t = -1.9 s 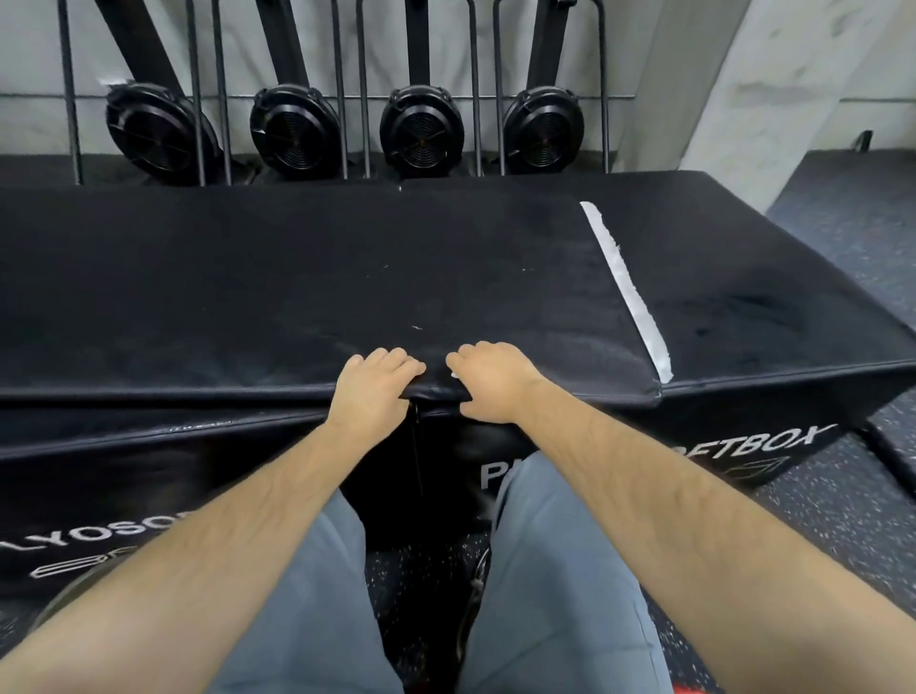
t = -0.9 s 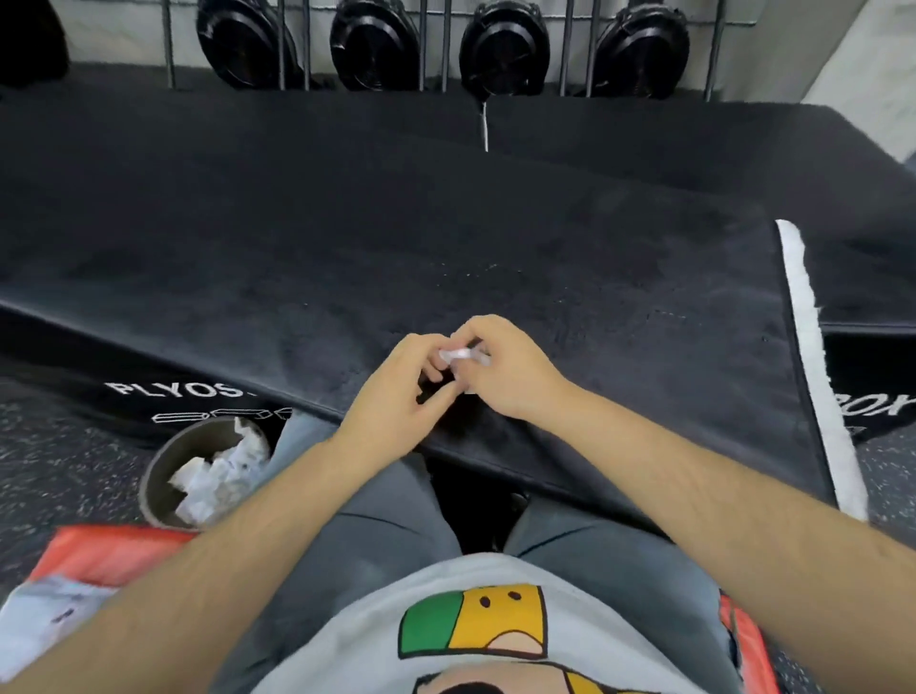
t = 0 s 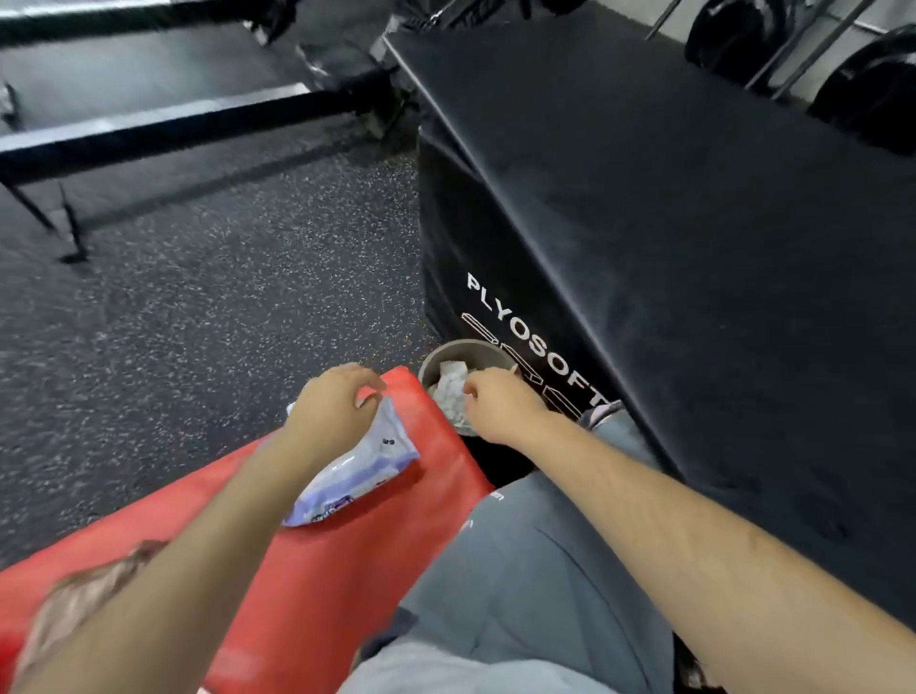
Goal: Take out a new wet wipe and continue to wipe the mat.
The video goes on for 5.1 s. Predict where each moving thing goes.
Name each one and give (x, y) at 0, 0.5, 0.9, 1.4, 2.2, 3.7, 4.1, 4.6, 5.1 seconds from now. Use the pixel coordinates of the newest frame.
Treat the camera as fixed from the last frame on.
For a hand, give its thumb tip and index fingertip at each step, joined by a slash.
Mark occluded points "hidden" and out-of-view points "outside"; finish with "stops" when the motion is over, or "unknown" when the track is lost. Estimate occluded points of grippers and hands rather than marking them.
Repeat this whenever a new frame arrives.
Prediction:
purple and white wet wipe pack: (351, 465) (326, 472) (324, 475) (320, 477) (315, 485) hidden hidden hidden hidden
white wet wipe: hidden hidden hidden (315, 457) (362, 370) outside outside outside outside
left hand: (372, 396)/(384, 392) (321, 464)/(327, 449) (308, 466)/(307, 471) (319, 462)/(312, 450) (371, 350)/(359, 353) outside outside outside outside
right hand: (471, 397)/(468, 396) (339, 444)/(332, 447) (337, 435)/(334, 438) (326, 446)/(333, 443) (390, 273)/(406, 287) outside outside outside outside

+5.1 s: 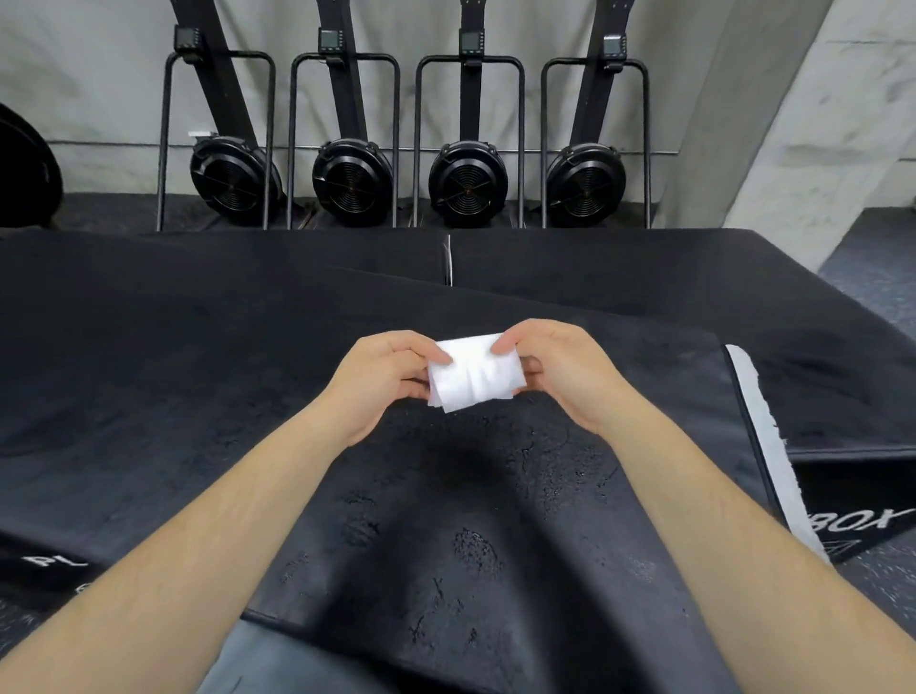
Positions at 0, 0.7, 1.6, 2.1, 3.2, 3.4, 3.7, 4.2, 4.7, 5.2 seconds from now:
white wet wipe: (475, 372) (521, 381) (564, 421) (522, 416) (637, 368) (664, 376) (701, 383) (649, 373) (641, 342) (644, 351)
left hand: (417, 365)/(443, 368) (514, 380)/(508, 370) (556, 407)/(555, 395) (509, 415)/(514, 410) (614, 332)/(606, 315) (609, 351)/(600, 334) (599, 359)/(591, 338) (569, 355)/(565, 331) stops
right hand: (512, 351)/(495, 355) (540, 396)/(538, 375) (570, 417)/(569, 413) (537, 419)/(532, 417) (657, 381)/(650, 375) (687, 391)/(674, 378) (715, 398)/(703, 380) (654, 381)/(658, 373) (635, 351)/(645, 341) (634, 358)/(648, 351)

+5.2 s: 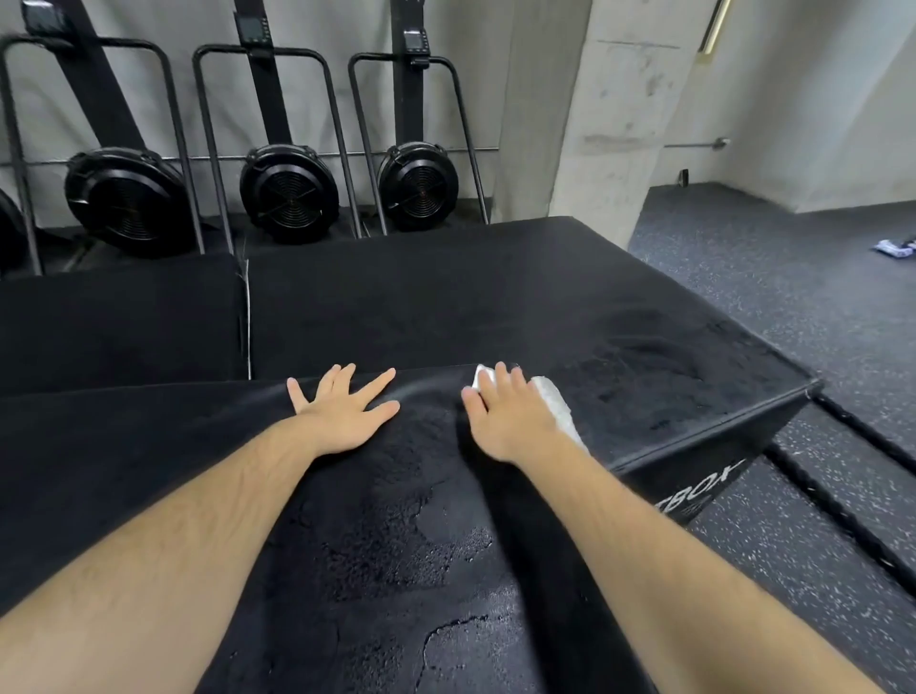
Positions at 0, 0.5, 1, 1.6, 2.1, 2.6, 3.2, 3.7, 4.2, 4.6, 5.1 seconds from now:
white wet wipe: (484, 376) (480, 412) (515, 399) (510, 400) (499, 437) (515, 419) (508, 450) (537, 453) (508, 516) (515, 506) (545, 487)
left hand: (395, 401)/(391, 371) (466, 439)/(467, 400) (471, 462)/(471, 418) (471, 461)/(472, 419) (471, 461)/(473, 419) (471, 461)/(473, 420) (471, 460)/(474, 418) (485, 480)/(479, 432) (487, 524)/(484, 460) stops
right hand: (471, 391)/(489, 372) (474, 432)/(484, 399) (520, 410)/(516, 409) (523, 406)/(507, 417) (510, 443)/(499, 444) (514, 416)/(513, 431) (515, 447)/(512, 460) (554, 455)/(536, 455) (515, 514)/(514, 551) (526, 509)/(528, 531) (566, 491)/(559, 506)

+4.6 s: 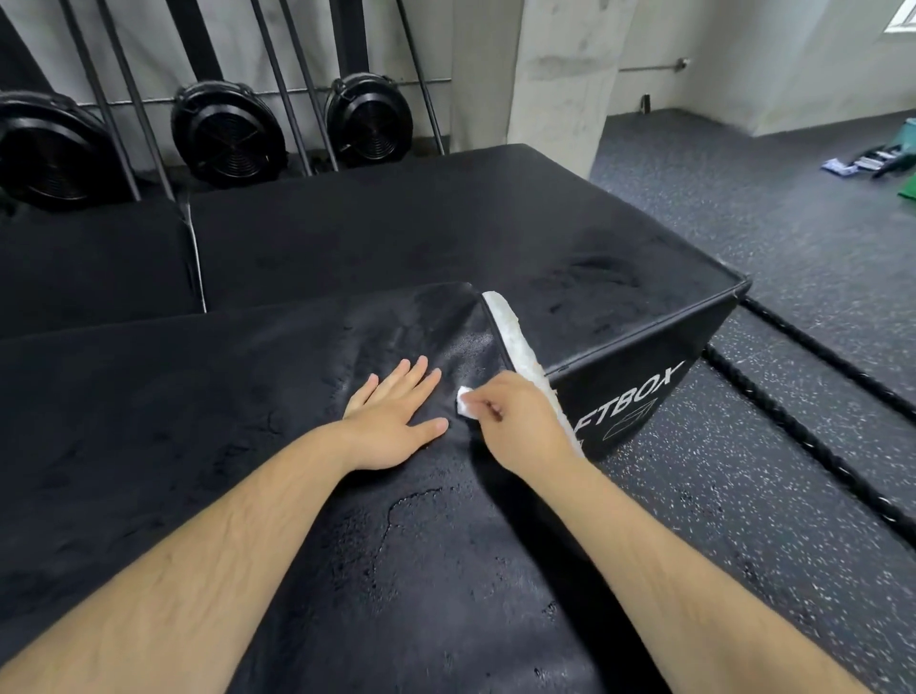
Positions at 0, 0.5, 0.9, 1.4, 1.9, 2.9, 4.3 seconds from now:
white wet wipe: (467, 402) (490, 380) (496, 414) (467, 466) (492, 450) (498, 487) (528, 537)
left hand: (442, 419)/(438, 367) (442, 419)/(437, 367) (470, 468)/(463, 389) (468, 478)/(461, 391) (461, 483)/(464, 391) (487, 529)/(485, 458) (508, 569)/(512, 496)
right hand: (477, 403)/(480, 422) (511, 384)/(502, 392) (511, 413)/(507, 440) (470, 468)/(478, 502) (498, 445)/(501, 470) (516, 493)/(508, 505) (543, 540)/(534, 545)

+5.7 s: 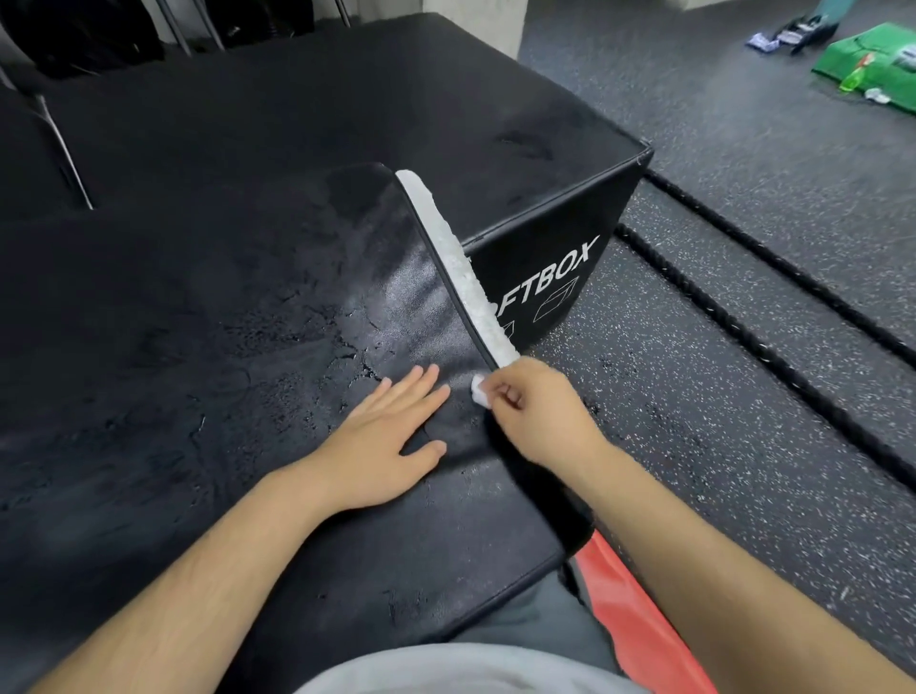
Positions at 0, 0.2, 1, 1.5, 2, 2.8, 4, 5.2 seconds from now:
white wet wipe: (481, 391) (462, 435) (497, 434) (496, 455) (531, 459) (524, 541) (471, 551) (440, 447)
left hand: (443, 439)/(452, 375) (444, 442)/(453, 378) (480, 482)/(493, 420) (487, 498)/(492, 429) (484, 496)/(492, 427) (482, 498)/(493, 430) (393, 607)/(416, 517) (395, 596)/(417, 515)
right hand: (497, 393)/(482, 395) (478, 439)/(464, 443) (512, 435)/(504, 445) (505, 455)/(499, 457) (548, 468)/(538, 469) (548, 549)/(534, 547) (491, 552)/(470, 557) (458, 447)/(441, 454)

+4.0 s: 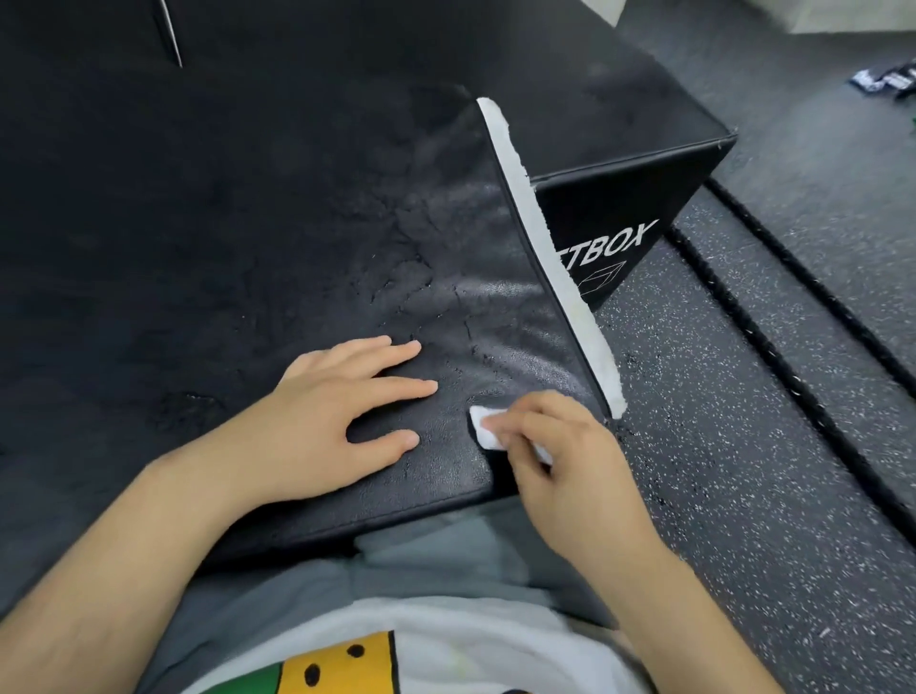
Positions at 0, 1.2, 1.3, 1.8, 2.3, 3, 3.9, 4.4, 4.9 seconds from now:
white wet wipe: (490, 428) (475, 340) (455, 359) (455, 314) (428, 309) (384, 276) (418, 180) (370, 182) (397, 133)
left hand: (414, 439)/(445, 383) (415, 437)/(446, 382) (413, 437)/(444, 381) (412, 435)/(443, 379) (413, 436)/(444, 378) (413, 435)/(444, 378) (333, 245)/(333, 152) (332, 239)/(333, 159) (335, 249)/(335, 159)
right hand: (509, 433)/(487, 433) (492, 344)/(474, 345) (475, 364)/(455, 367) (470, 313)/(455, 318) (428, 302)/(444, 327) (391, 274)/(400, 296) (435, 186)/(428, 194) (387, 190)/(381, 204) (409, 136)/(399, 143)

